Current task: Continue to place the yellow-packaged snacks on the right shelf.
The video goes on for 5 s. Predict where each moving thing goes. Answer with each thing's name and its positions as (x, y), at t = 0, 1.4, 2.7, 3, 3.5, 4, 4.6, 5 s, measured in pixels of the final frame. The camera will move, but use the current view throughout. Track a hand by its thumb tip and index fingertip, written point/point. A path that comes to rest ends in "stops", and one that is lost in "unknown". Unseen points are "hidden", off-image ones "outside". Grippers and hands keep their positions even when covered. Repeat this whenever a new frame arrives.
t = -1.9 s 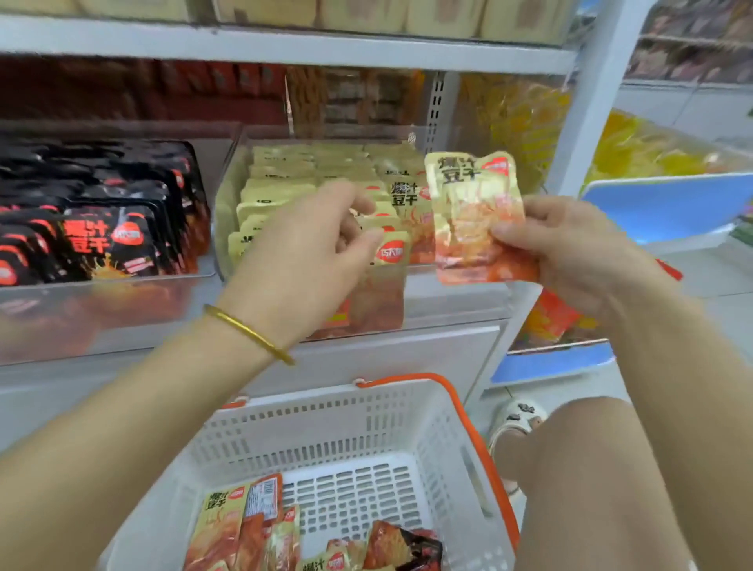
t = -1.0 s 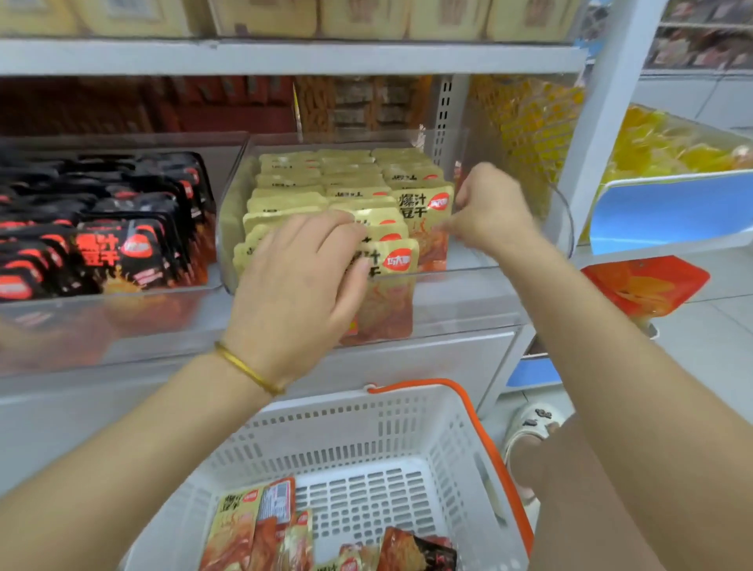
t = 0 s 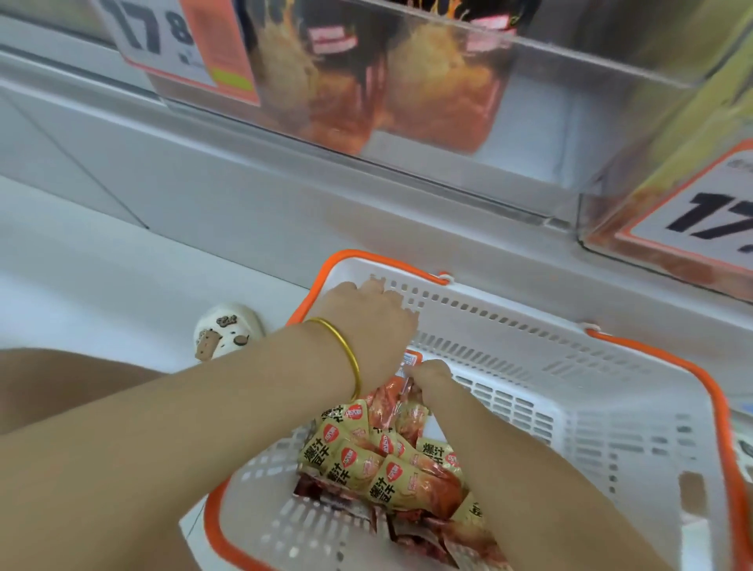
yellow tofu snack packet: (394, 386) hidden outside hidden hidden hidden hidden hidden
yellow tofu snack packet: (376, 375) (376, 375) (376, 375) (376, 375) (376, 375) (394, 359) hidden outside

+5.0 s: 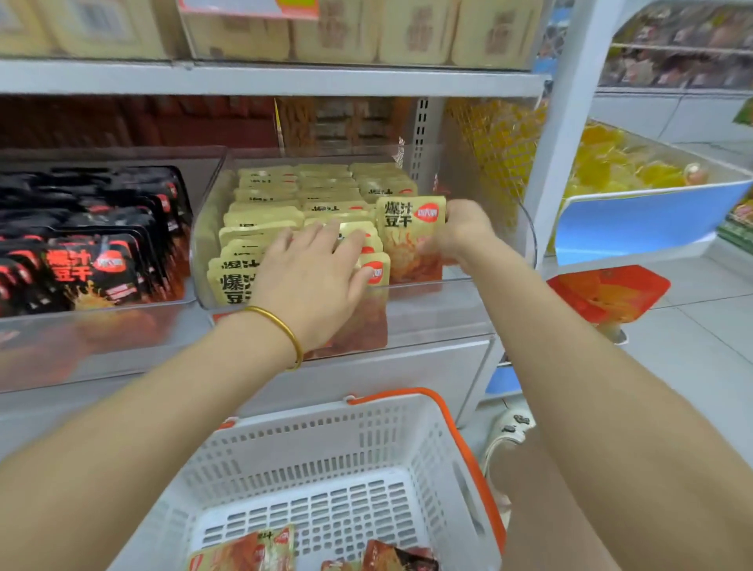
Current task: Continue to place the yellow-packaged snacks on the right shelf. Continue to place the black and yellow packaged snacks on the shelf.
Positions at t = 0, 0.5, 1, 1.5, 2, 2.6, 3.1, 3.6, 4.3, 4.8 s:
yellow tofu snack packet: (412, 235) (392, 240) (392, 240) (392, 240) (392, 240) (392, 240) hidden hidden hidden hidden
yellow tofu snack packet: outside outside outside (312, 570) (325, 476) (427, 233) (405, 242) (423, 234) stops
black tofu snack packet: (398, 557) (398, 557) (398, 557) (398, 557) (398, 557) (398, 557) (398, 557) (398, 557) (321, 492) (175, 406)
left hand: (376, 262)/(359, 231) (358, 269)/(352, 245) (262, 479)/(261, 483) (267, 472)/(279, 456) (315, 450)/(309, 441) (378, 271)/(360, 234) (370, 278)/(355, 246) (275, 495)/(281, 475) (263, 500)/(255, 477) (153, 390)/(152, 332)
right hand: (410, 251)/(424, 233) (423, 240)/(449, 212) (343, 503)/(345, 500) (324, 555)/(322, 550) (328, 464)/(328, 442) (430, 235)/(436, 213) (409, 255)/(441, 223) (361, 504)/(364, 496) (344, 467)/(341, 468) (173, 415)/(174, 366)

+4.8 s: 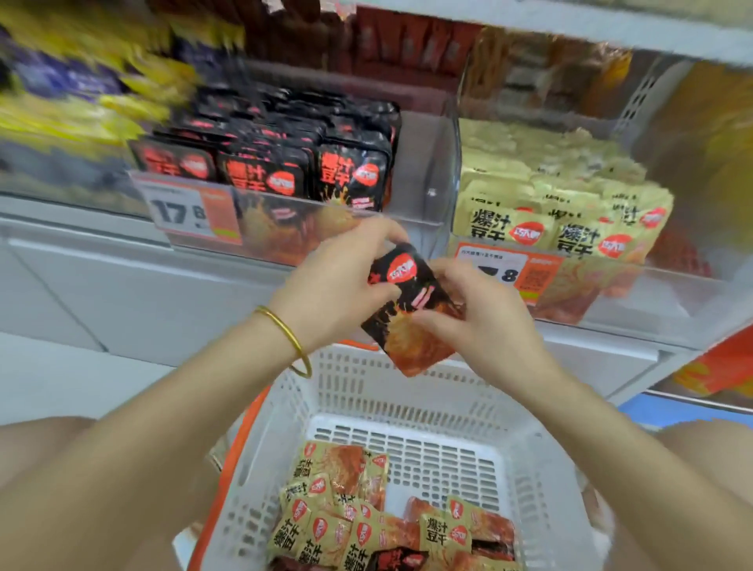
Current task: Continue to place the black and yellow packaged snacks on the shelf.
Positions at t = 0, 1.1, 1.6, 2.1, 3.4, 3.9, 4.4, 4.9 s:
black tofu snack packet: (409, 308) (343, 207) stops
yellow tofu snack packet: outside outside outside (482, 523) (648, 222) (637, 261) stops
yellow tofu snack packet: (445, 539) (445, 539) (445, 539) (445, 539) (445, 539) (445, 539) (445, 539) (477, 494)
left hand: (393, 290)/(408, 240) (313, 251)/(324, 217) (428, 435)/(437, 413) (436, 448)/(433, 425) (635, 249)/(597, 204) (606, 288)/(615, 255) (443, 430)/(449, 412) (464, 466)/(458, 430)
right hand: (408, 316)/(411, 275) (384, 182)/(400, 153) (495, 509)/(497, 516) (489, 507)/(498, 503) (633, 250)/(642, 233) (674, 237)/(709, 216) (465, 513)/(465, 494) (479, 468)/(485, 464)

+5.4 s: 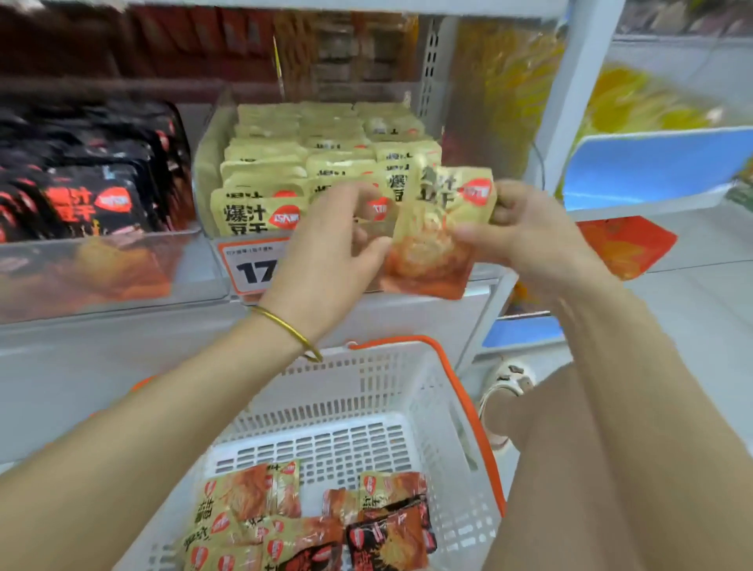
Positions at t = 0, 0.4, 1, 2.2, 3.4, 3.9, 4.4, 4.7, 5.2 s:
yellow tofu snack packet: (438, 232) (423, 192) (426, 220) stops
black tofu snack packet: (313, 558) (313, 558) (313, 558) (132, 278) (106, 258) stops
black tofu snack packet: (388, 542) (388, 542) (388, 542) (388, 542) (388, 542) (388, 542) (356, 495) (258, 421) (29, 131)
left hand: (385, 237)/(382, 199) (367, 240)/(367, 183) (285, 397)/(296, 375) (92, 246)/(56, 206) (125, 361)/(139, 331) (274, 422)/(284, 403) (271, 427)/(276, 402) (240, 402)/(228, 390) (17, 245)/outside
right hand: (451, 228)/(452, 199) (429, 203)/(442, 185) (354, 364)/(357, 355) (138, 276)/(124, 225) (208, 280)/(196, 268) unknown

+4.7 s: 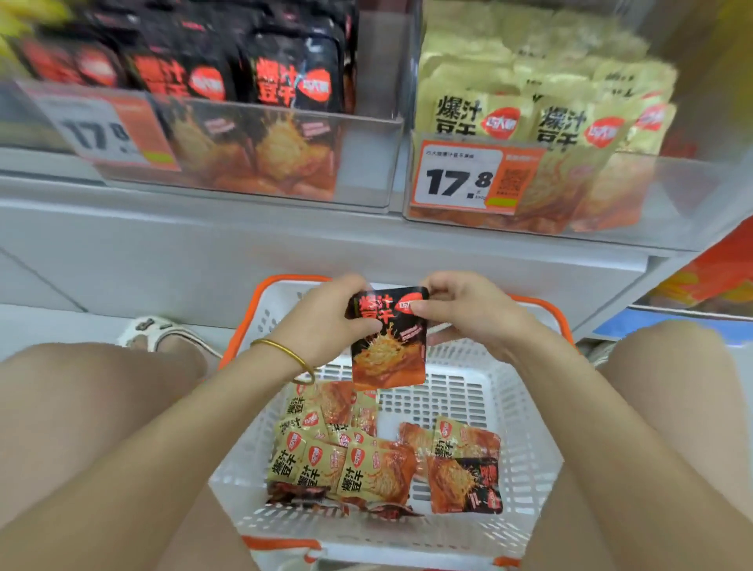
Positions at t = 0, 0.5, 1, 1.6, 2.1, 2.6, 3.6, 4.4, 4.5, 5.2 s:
black tofu snack packet: (388, 336) outside (290, 117) (287, 131) stops
yellow tofu snack packet: (376, 469) (376, 469) (376, 469) (376, 469) (383, 436) (526, 291) (655, 124) (653, 123) (654, 132) (654, 132)
left hand: (380, 313)/(370, 298) (240, 98)/(216, 36) (248, 149)/(247, 101) (398, 361)/(403, 344) (376, 369)/(376, 357) (505, 281)/(505, 260) (635, 114)/(627, 66) (599, 143)/(604, 84) (621, 124)/(620, 72) (377, 328)/(380, 308)
right hand: (404, 305)/(406, 299) outside (299, 76)/(307, 37) (438, 412)/(431, 407) (390, 432)/(396, 429) (516, 307)/(516, 271) (629, 165)/(660, 132) (623, 156)/(688, 111) (631, 149)/(705, 102) (398, 381)/(403, 365)

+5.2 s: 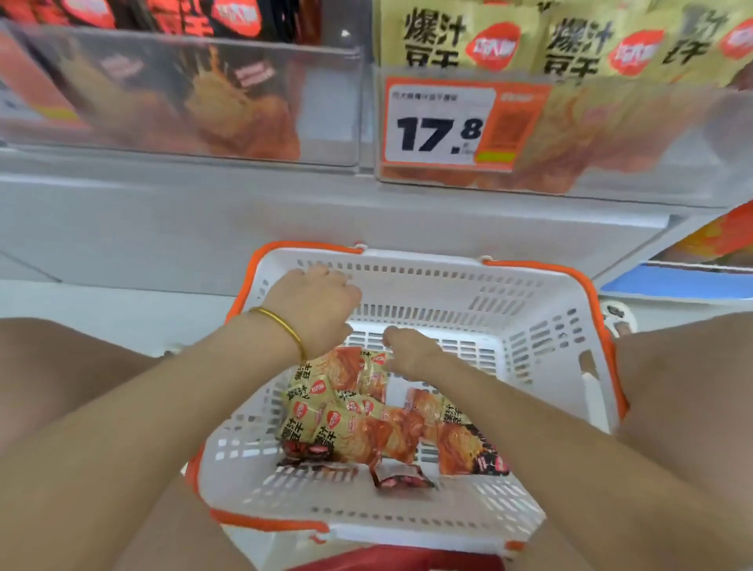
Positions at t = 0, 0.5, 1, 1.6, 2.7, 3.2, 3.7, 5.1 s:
yellow tofu snack packet: (329, 370) (331, 378) (447, 291) outside hidden hidden outside outside
yellow tofu snack packet: (373, 374) (373, 374) (373, 374) (373, 374) (373, 374) (358, 357) (515, 225) (691, 104)
left hand: (354, 312)/(358, 288) (315, 314)/(318, 298) (414, 277)/(410, 261) (651, 38)/outside (297, 299)/(304, 280) (294, 315)/(299, 300) (539, 149)/(550, 136) (376, 269)/(401, 238)
right hand: (384, 358)/(391, 340) (347, 372)/(347, 371) (461, 314)/(464, 290) outside (355, 366)/(345, 355) (353, 342)/(354, 347) (572, 190)/(572, 161) (464, 244)/(455, 227)

